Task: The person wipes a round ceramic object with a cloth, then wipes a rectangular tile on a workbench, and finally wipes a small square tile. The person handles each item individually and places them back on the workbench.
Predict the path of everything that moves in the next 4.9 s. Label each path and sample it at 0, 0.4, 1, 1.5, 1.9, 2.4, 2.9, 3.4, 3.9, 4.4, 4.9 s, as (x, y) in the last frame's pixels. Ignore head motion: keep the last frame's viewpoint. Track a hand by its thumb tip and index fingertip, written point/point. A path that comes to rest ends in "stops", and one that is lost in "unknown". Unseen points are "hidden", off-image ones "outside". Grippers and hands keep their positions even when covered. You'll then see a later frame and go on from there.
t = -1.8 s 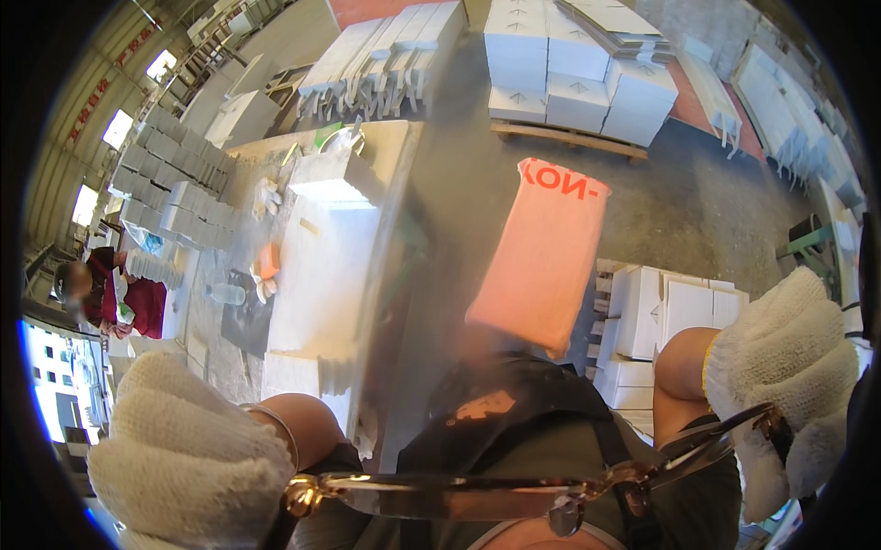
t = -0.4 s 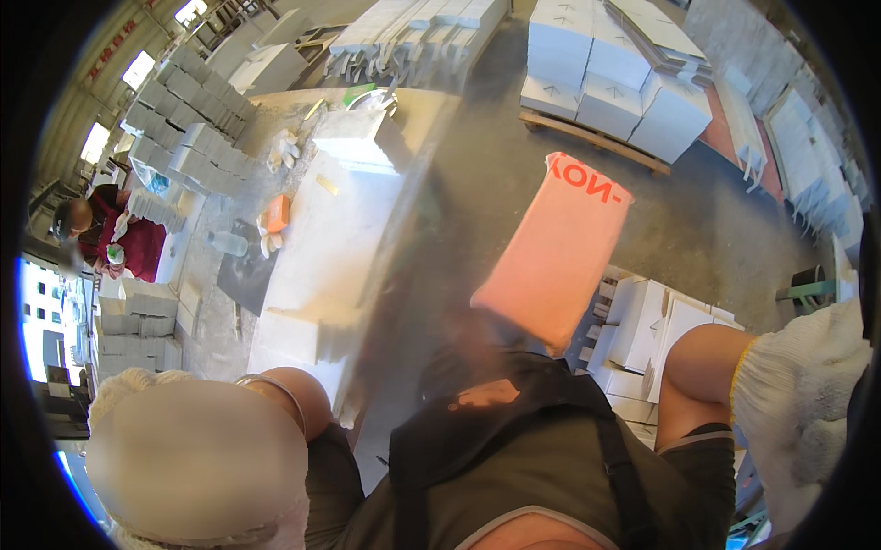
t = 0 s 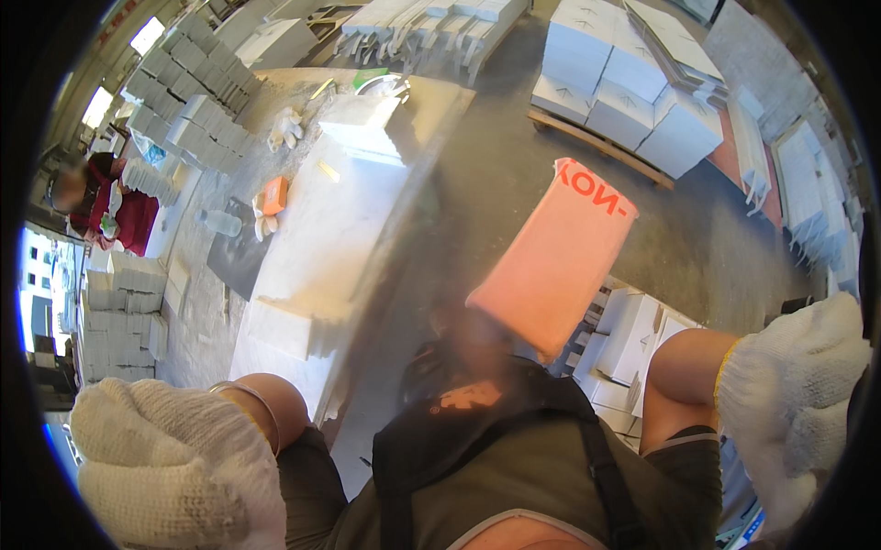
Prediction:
left hand: outside/(165, 511) (251, 293)/(237, 268) (281, 323)/(275, 310) (277, 283)/(265, 275) (401, 123)/(372, 106) (316, 134)/(289, 142) (364, 176)/(343, 190) (405, 196)/(379, 210) (377, 120)/(347, 140) (363, 128)/(327, 152) (377, 101)/(308, 125)

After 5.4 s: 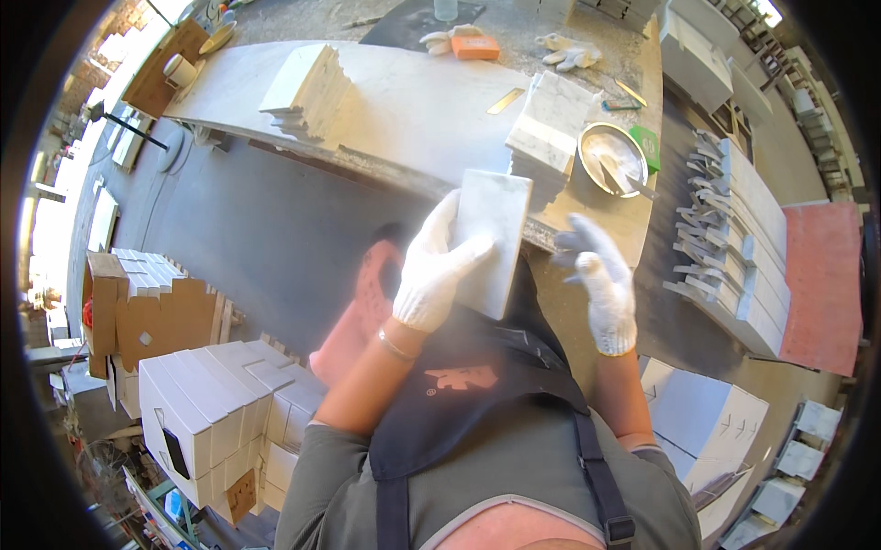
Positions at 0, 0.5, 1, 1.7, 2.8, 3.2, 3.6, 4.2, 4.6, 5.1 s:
white marble tile: (489, 241) (502, 273) (432, 178) (446, 131) (446, 131) (446, 131) hidden hidden hidden hidden
white marble tile: (551, 121) (551, 121) (551, 121) (543, 134) (527, 264) (536, 287) (426, 202) (437, 142) stops
left hand: (493, 244)/(466, 191) (489, 272)/(487, 238) (423, 171)/(417, 154) (514, 126)/(503, 118) (502, 268)/(508, 255) (513, 286)/(521, 269) (412, 200)/(418, 189) (442, 130)/(429, 114) (574, 143)/(580, 110) (494, 96)/(487, 80)
right hand: (582, 260)/(579, 227) (539, 248)/(524, 248) (584, 243)/(562, 247) (590, 230)/(573, 225) (550, 279)/(537, 265) (617, 233)/(583, 236) (601, 249)/(576, 254) (592, 253)/(574, 254) (583, 242)/(567, 242) (598, 254)/(581, 250)

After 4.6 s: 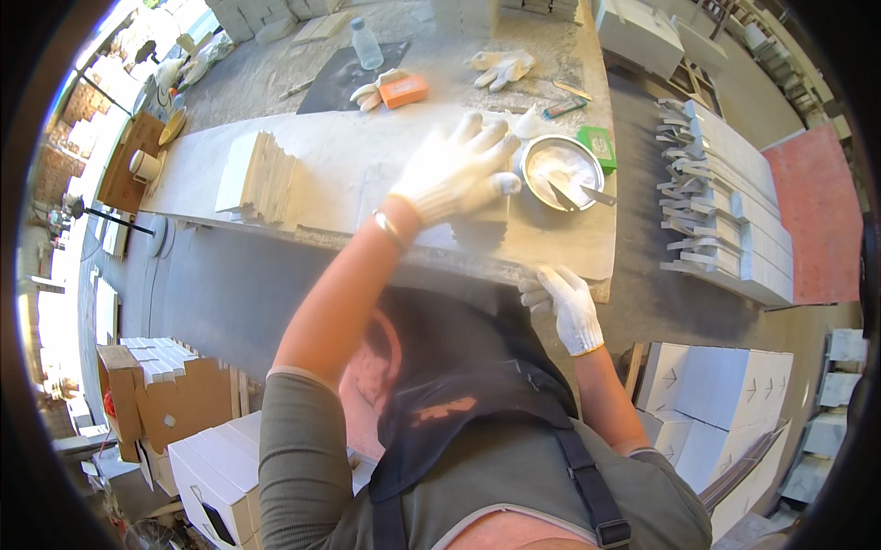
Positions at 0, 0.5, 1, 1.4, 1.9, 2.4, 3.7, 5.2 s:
white marble tile: (480, 168) (480, 168) (477, 176) (478, 222) (482, 234) (471, 272) (382, 200) (382, 200)
white marble tile: hidden hidden hidden (466, 165) (466, 165) (466, 165) (466, 165) (450, 274)
left hand: (508, 176)/(509, 138) (421, 147)/(413, 130) (433, 207)/(440, 199) (409, 225)/(451, 237) (441, 252)/(468, 241) (441, 284)/(455, 268) (458, 199)/(443, 188) (447, 312)/(455, 302)
right hand: (545, 269)/(531, 271) (564, 277)/(547, 275) (510, 257)/(512, 210) (535, 260)/(505, 249) (509, 282)/(495, 270) (495, 324)/(483, 309) (548, 268)/(534, 266) (483, 323)/(500, 262)

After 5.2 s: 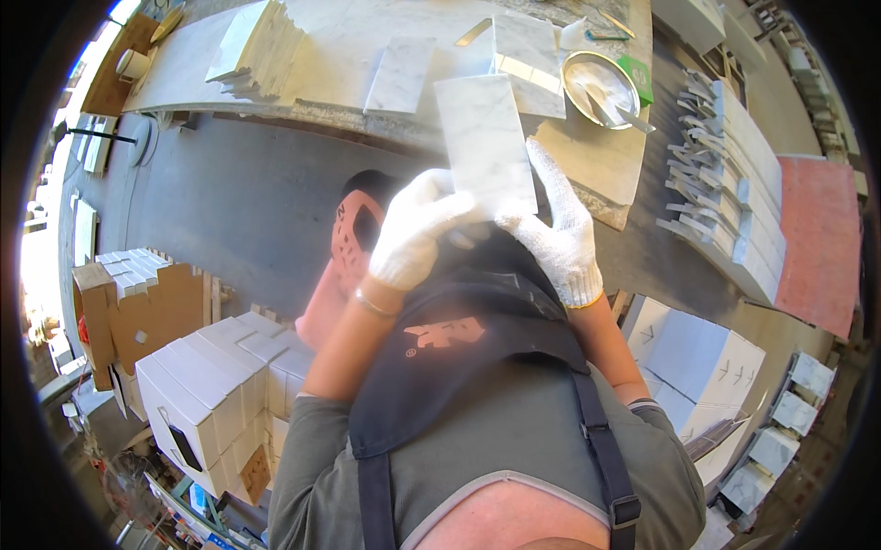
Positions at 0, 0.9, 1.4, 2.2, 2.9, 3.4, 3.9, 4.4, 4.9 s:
white marble tile: (486, 146) (496, 202) (444, 181) (399, 69) stops
white marble tile: (529, 66) (529, 66) (529, 66) (529, 66) (533, 93) (513, 200) (519, 235) (449, 166) (346, 57)
left hand: (467, 195)/(474, 189) (469, 257)/(473, 235) (422, 202)/(430, 193) (418, 82)/(420, 89) (504, 146)/(507, 151) (501, 214)/(504, 182) (507, 248)/(513, 214) (433, 172)/(442, 148) (322, 50)/(320, 40)
right hand: (507, 215)/(533, 153) (518, 227)/(506, 203) (495, 223)/(486, 202) (573, 162)/(546, 176) (557, 148)/(540, 164) (528, 230)/(520, 221) (534, 168)/(545, 130) (573, 164)/(568, 156) (579, 162)/(571, 160)

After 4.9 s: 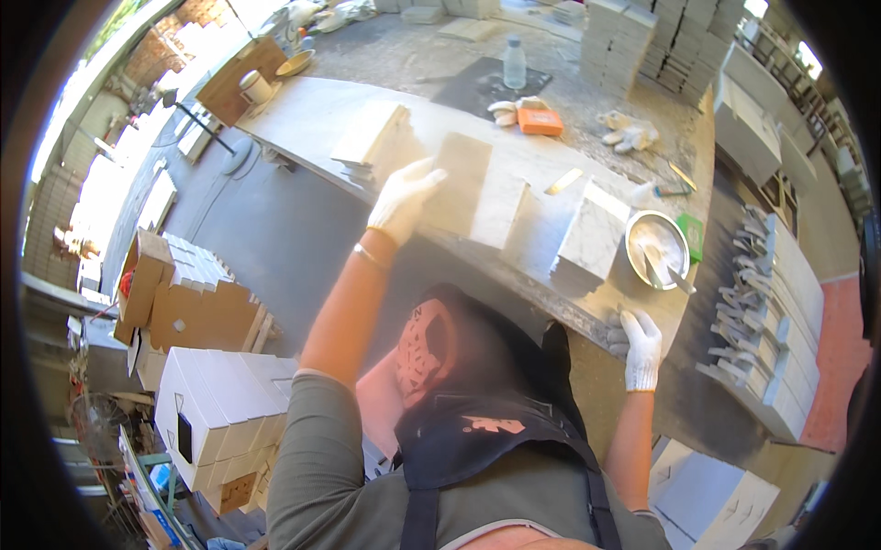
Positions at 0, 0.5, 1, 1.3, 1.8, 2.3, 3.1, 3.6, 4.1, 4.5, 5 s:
white marble tile: (456, 186) (368, 132) stops
white marble tile: (595, 230) (595, 230) (595, 230) (595, 230) (605, 250) (598, 229) (583, 278) (580, 311) (571, 326) (566, 347) (486, 227)
left hand: (438, 174)/(436, 161) (355, 116)/(347, 109) (588, 230)/(592, 194) (616, 223)/(617, 192) (588, 305)/(609, 270) (550, 275)/(548, 241) (542, 299)/(560, 285) (540, 302)/(563, 303) (543, 319)/(554, 309) (535, 337)/(547, 333) (456, 219)/(464, 214)
right hand: (627, 315)/(621, 311) (628, 315)/(622, 316) (623, 317)/(617, 315) (618, 315)/(611, 315) (619, 313)/(615, 307) (596, 303)/(610, 265) (599, 311)/(587, 307) (590, 342)/(586, 331) (578, 357)/(578, 346) (618, 319)/(607, 316) (627, 313)/(617, 312)

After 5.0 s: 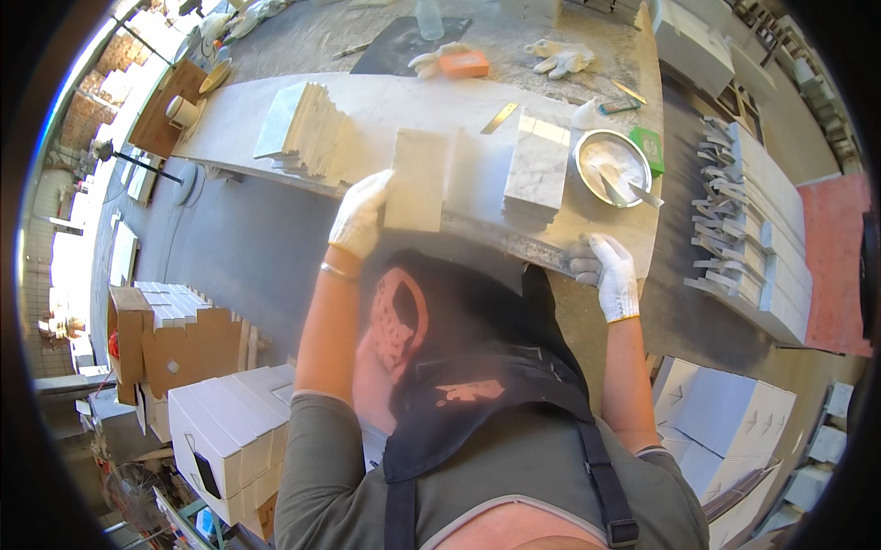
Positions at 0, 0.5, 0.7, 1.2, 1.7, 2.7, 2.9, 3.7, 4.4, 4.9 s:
white marble tile: (417, 180) (435, 159) (444, 166) (433, 158) stops
white marble tile: (538, 159) (538, 159) (538, 159) (538, 159) (538, 159) (538, 159) (538, 159) (538, 159) (538, 159) (526, 185)
left hand: (392, 182)/(401, 175) (453, 149)/(415, 117) (470, 148)/(437, 114) (480, 132)/(447, 106) (551, 155)/(520, 106) (569, 208)/(519, 131) (564, 199)/(509, 121) (452, 184)/(403, 132) (534, 191)/(512, 172) (510, 197)/(512, 188)

